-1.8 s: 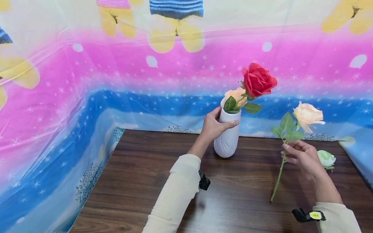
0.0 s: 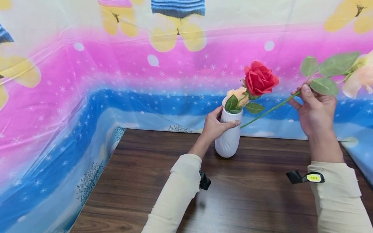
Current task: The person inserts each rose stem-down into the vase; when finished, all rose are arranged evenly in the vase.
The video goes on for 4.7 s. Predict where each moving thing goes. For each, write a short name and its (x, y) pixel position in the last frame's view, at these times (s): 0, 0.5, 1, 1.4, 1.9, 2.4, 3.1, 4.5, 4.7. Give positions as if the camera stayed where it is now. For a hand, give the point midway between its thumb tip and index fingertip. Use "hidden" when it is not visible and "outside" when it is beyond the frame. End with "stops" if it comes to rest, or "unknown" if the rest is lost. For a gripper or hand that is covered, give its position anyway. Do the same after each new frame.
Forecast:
peach rose with leafy stem: (318, 76) (333, 64) (320, 66) (306, 67) (285, 75) (277, 77) (275, 85) (278, 91) (278, 91)
right hand: (294, 87) (307, 70) (292, 72) (277, 75) (255, 82) (239, 88) (237, 96) (251, 114) (257, 120)

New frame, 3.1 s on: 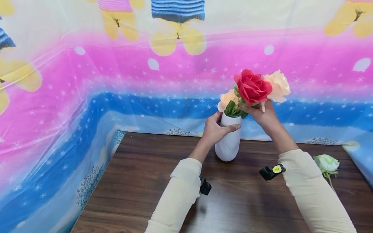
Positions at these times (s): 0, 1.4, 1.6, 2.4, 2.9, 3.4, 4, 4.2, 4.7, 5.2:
pale green rose: (327, 170) (327, 170) (327, 170) (327, 170) (327, 170) (328, 180) (330, 181) (329, 181) (329, 178) (328, 173)
right hand: (237, 99) (251, 117) (257, 123) (306, 168) (326, 183) (323, 185) (319, 185) (319, 185) (314, 178) (311, 170)

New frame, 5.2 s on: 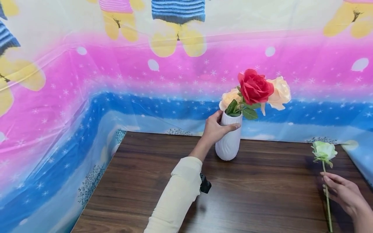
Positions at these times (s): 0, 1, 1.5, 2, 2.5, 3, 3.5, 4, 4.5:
pale green rose: (324, 168) (322, 153) (308, 148) (308, 141) (310, 130) (316, 116) (321, 106) (328, 96) (324, 93)
right hand: (310, 169) (309, 153) (296, 153) (291, 144) (294, 133) (294, 119) (298, 107) (311, 97) (299, 89)

